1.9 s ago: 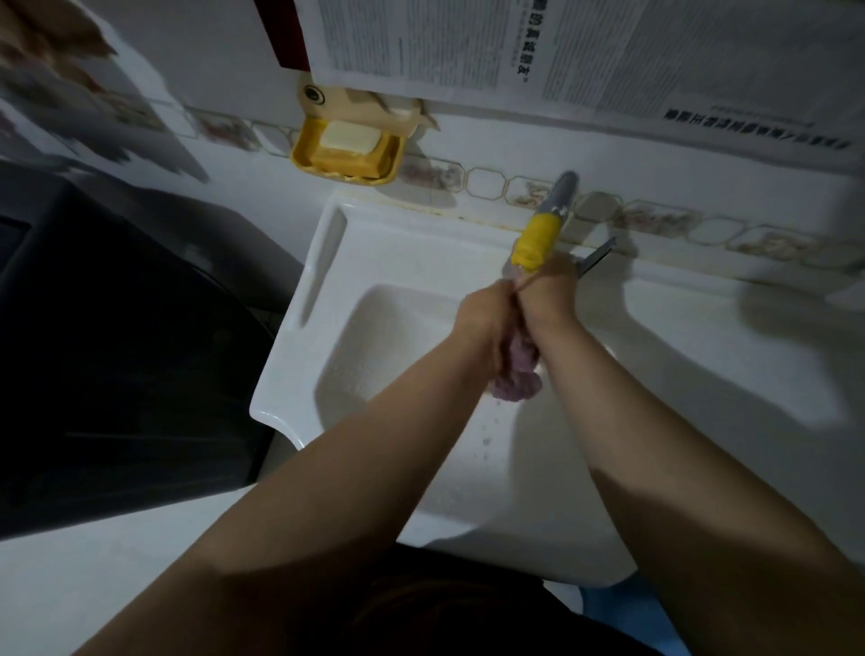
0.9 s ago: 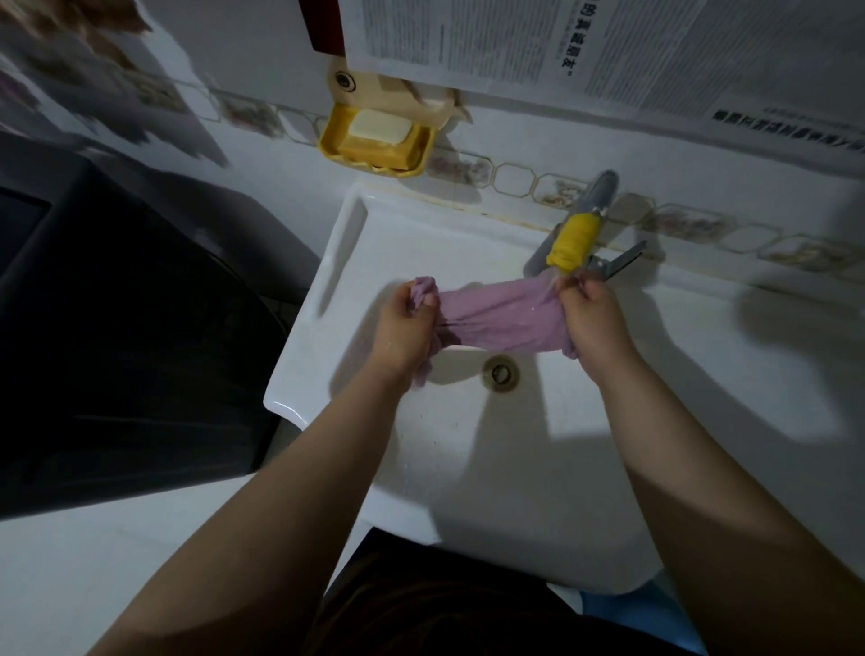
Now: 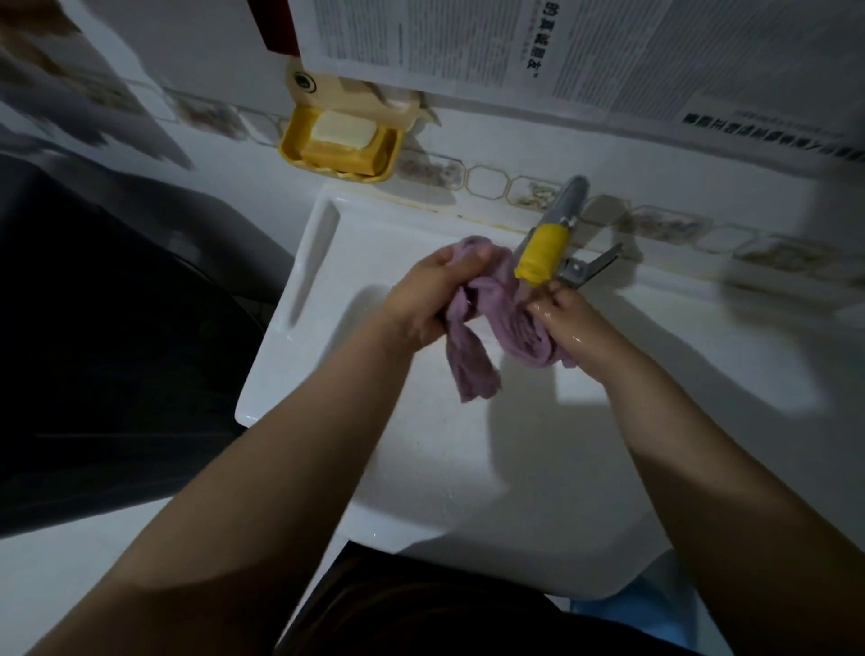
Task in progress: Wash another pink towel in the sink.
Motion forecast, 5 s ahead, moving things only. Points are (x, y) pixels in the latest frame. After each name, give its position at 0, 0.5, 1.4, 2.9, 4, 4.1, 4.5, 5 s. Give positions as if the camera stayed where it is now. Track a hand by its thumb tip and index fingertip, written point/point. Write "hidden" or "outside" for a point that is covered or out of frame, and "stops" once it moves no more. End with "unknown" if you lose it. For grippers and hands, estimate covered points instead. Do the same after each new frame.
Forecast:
wet pink towel: (495, 308) (493, 314) (501, 392) (478, 325) (496, 352) (500, 342) (461, 309) (474, 301)
left hand: (486, 260)/(497, 258) (470, 316)/(442, 279) (477, 286)/(501, 311) (481, 274)/(504, 285) (477, 289)/(506, 317) (491, 290)/(518, 322) (429, 255)/(452, 272) (435, 293)/(459, 310)
right hand: (519, 292)/(513, 296) (524, 290)/(517, 292) (484, 262)/(480, 303) (463, 356)/(462, 332) (490, 254)/(490, 288) (509, 259)/(506, 277) (464, 363)/(466, 342) (488, 308)/(488, 279)

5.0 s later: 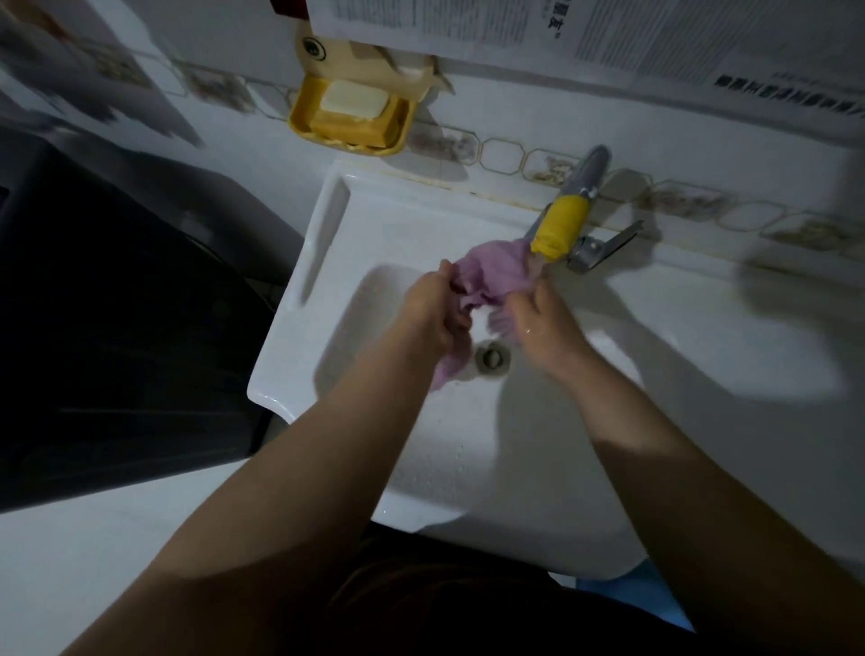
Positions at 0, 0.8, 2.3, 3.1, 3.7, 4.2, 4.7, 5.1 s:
wet pink towel: (487, 280) (498, 314) (497, 339) (496, 310) (502, 280) (497, 297) (518, 306) (537, 296)
left hand: (447, 271)/(472, 289) (467, 298)/(473, 339) (510, 300)/(511, 291) (478, 266)/(505, 276) (474, 279)/(499, 303) (516, 301)/(533, 325) (500, 280)/(505, 329) (507, 245)/(522, 270)
right hand: (501, 286)/(502, 257) (512, 236)/(520, 266) (461, 401)/(476, 398) (466, 299)/(487, 316) (509, 285)/(525, 247) (480, 252)/(494, 289) (540, 246)/(529, 257) (575, 282)/(537, 316)

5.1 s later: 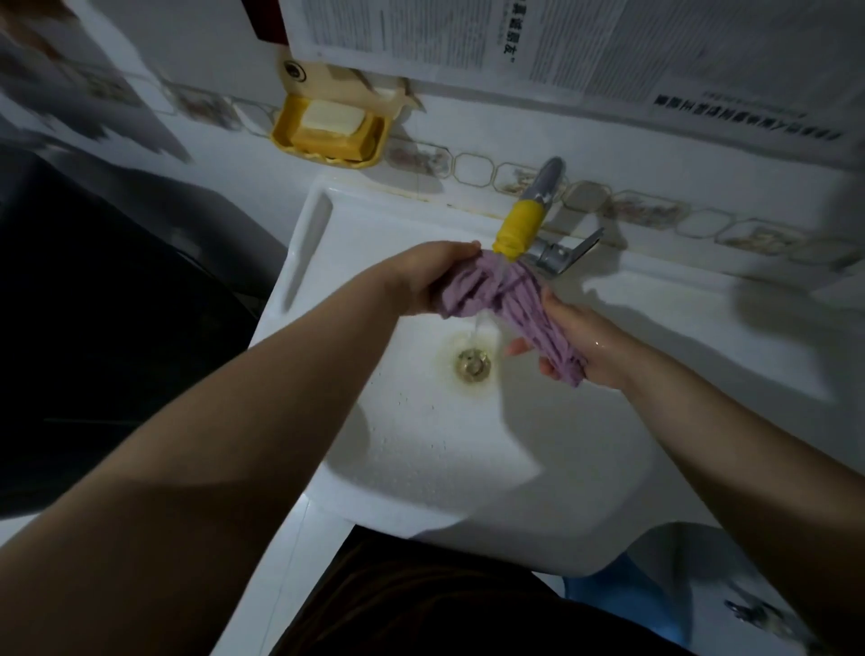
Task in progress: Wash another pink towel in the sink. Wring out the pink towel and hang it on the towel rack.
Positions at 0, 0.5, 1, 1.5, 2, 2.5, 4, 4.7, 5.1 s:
wet pink towel: (507, 298) (524, 313) (501, 315) (480, 366) (400, 368) (426, 371) (465, 401) (467, 364) (478, 338)
left hand: (478, 250)/(492, 273) (510, 282)/(477, 305) (439, 341)/(428, 315) (460, 403)/(441, 419) (436, 388)/(433, 380) (409, 368)/(439, 292) (472, 468)/(473, 430) (468, 343)/(504, 335) (462, 352)/(441, 319)
right hand: (541, 284)/(507, 317) (533, 349)/(538, 326) (544, 335)/(562, 320) (511, 340)/(541, 345) (471, 394)/(476, 338) (434, 390)/(446, 398) (499, 369)/(465, 337) (419, 386)/(431, 389) (475, 380)/(480, 317)

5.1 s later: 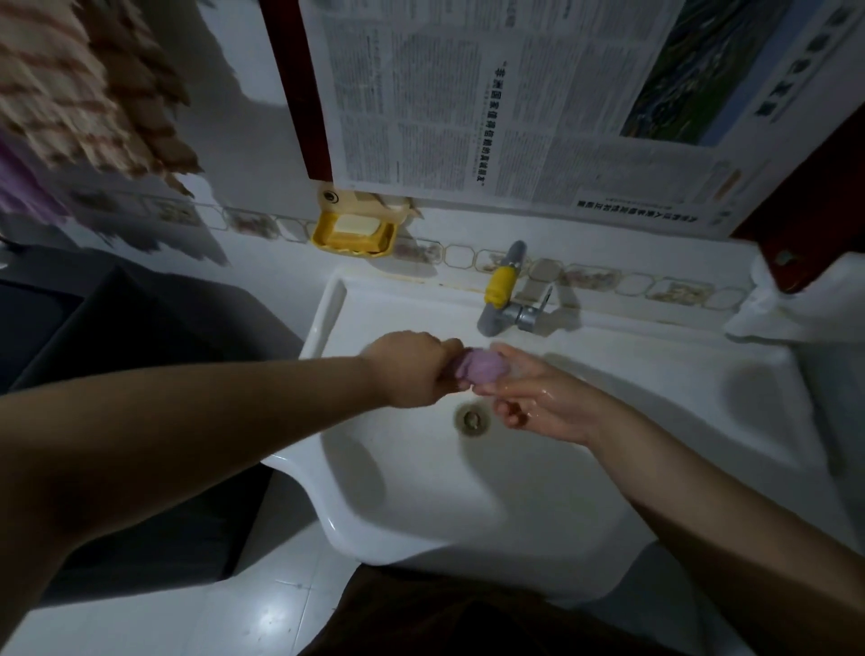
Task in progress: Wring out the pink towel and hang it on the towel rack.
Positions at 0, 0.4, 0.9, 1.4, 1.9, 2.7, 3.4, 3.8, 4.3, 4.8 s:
wet pink towel: (480, 367) (462, 384) (444, 383) (476, 386) (485, 385) (434, 356) (89, 246) (34, 218) outside outside
left hand: (469, 377)/(450, 357) (476, 369)/(478, 410) (427, 420)/(423, 406) (489, 382)/(492, 339) (502, 395)/(503, 345) (420, 373)/(413, 337) (50, 198)/(72, 209) outside/(16, 208) outside outside
right hand: (481, 395)/(479, 353) (471, 367)/(478, 328) (459, 369)/(453, 351) (456, 406)/(464, 411) (457, 407)/(477, 404) (427, 372)/(436, 340) (102, 240)/(100, 219) (25, 137)/(19, 138) outside/(2, 232) (58, 249)/(62, 246)

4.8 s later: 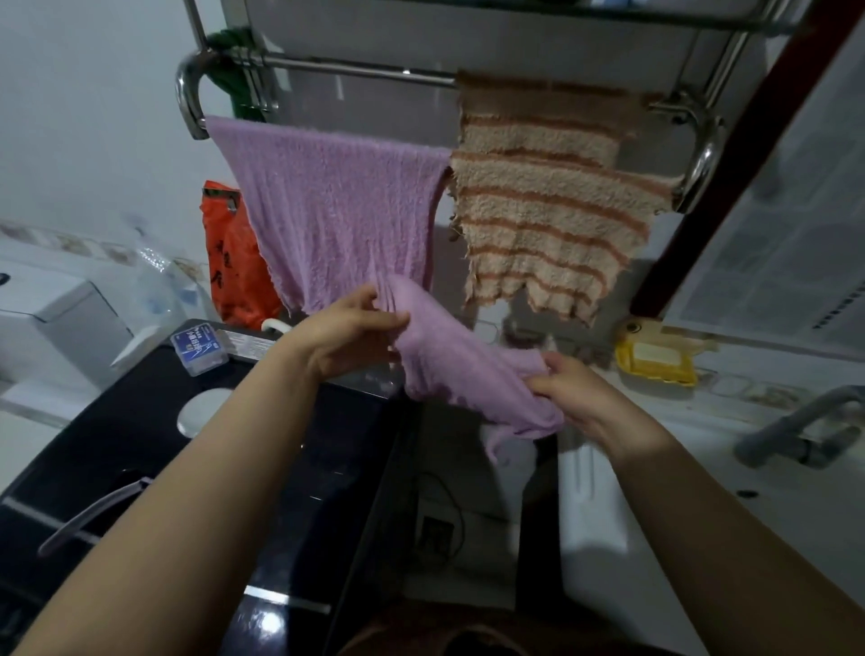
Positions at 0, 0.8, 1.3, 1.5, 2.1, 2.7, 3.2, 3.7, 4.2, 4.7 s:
wet pink towel: (466, 368) (510, 376) (474, 377) (466, 381) (429, 323) (360, 152) (360, 136) (357, 73) (366, 97) (337, 93)
left hand: (408, 317)/(414, 302) (401, 333)/(415, 324) (375, 303)/(381, 320) (476, 363)/(482, 309) (455, 232)/(483, 229) (332, 50)/(349, 54) (323, 48)/(341, 58) (332, 36)/(342, 22) (337, 50)/(335, 46) (315, 36)/(293, 23)
right hand: (512, 378)/(508, 374) (557, 311)/(539, 328) (547, 355)/(545, 359) (488, 338)/(475, 323) (457, 372)/(455, 377) (357, 53)/(375, 53) (390, 52)/(404, 60) (368, 80)/(361, 70) (369, 106)/(405, 151) (359, 91)/(395, 138)

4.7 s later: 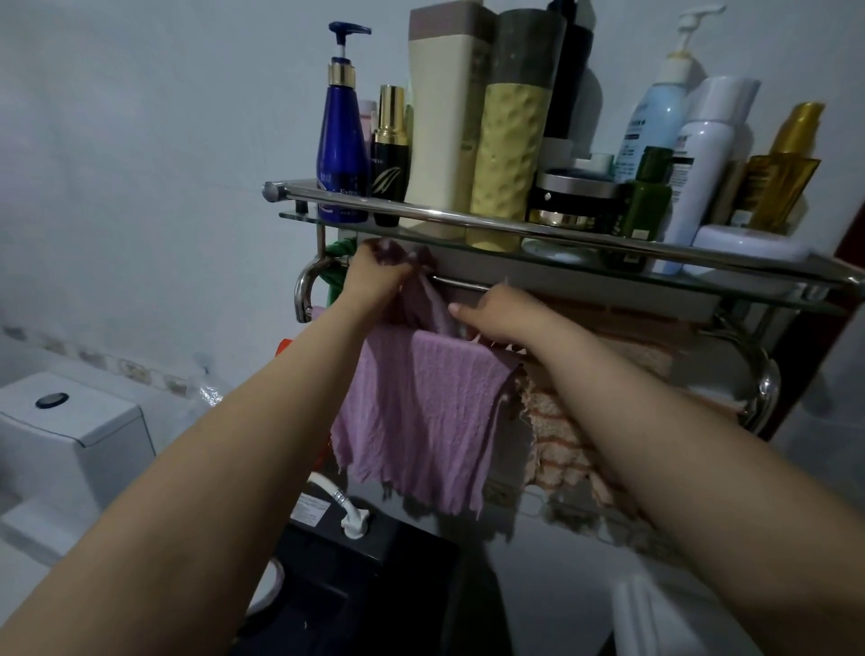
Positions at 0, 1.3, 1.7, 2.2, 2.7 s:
wet pink towel: (427, 300) (447, 304) (445, 305) (419, 300) (436, 303)
left hand: (417, 261)/(399, 249) (414, 281)/(398, 261) (400, 275)/(377, 249) (555, 328)/(526, 300) (584, 330)/(561, 299)
right hand: (448, 302)/(472, 337) (465, 322)/(483, 291) (482, 320)/(508, 293) (600, 331)/(609, 315) (633, 348)/(646, 320)

